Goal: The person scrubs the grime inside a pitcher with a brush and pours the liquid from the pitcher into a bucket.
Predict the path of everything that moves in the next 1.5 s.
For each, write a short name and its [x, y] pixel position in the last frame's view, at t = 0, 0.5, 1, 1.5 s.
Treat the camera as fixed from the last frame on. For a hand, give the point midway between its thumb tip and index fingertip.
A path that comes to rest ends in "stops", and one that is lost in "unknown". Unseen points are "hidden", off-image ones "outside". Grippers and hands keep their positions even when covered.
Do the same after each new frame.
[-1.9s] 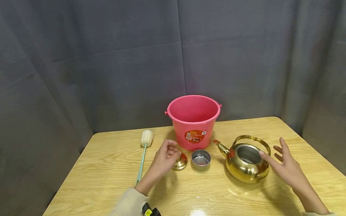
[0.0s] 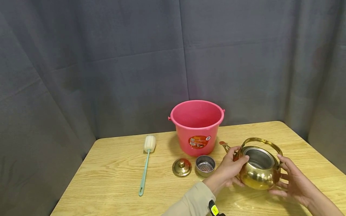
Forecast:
gold metal kettle: [258, 169] [260, 163] [254, 155] [239, 141]
left hand: [242, 149] [243, 143] [236, 135] [212, 114]
right hand: [271, 155] [275, 148] [268, 139] [255, 127]

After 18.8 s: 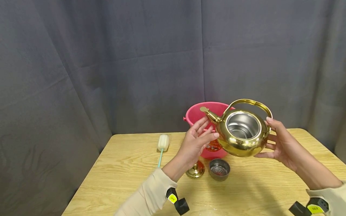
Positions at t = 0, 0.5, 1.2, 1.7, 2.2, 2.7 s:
gold metal kettle: [242, 134] [242, 139] [250, 148] [259, 154] [267, 162] [270, 168]
left hand: [210, 123] [219, 135] [226, 144] [234, 151] [244, 159] [250, 165]
right hand: [260, 119] [261, 125] [268, 134] [276, 141] [282, 150] [286, 155]

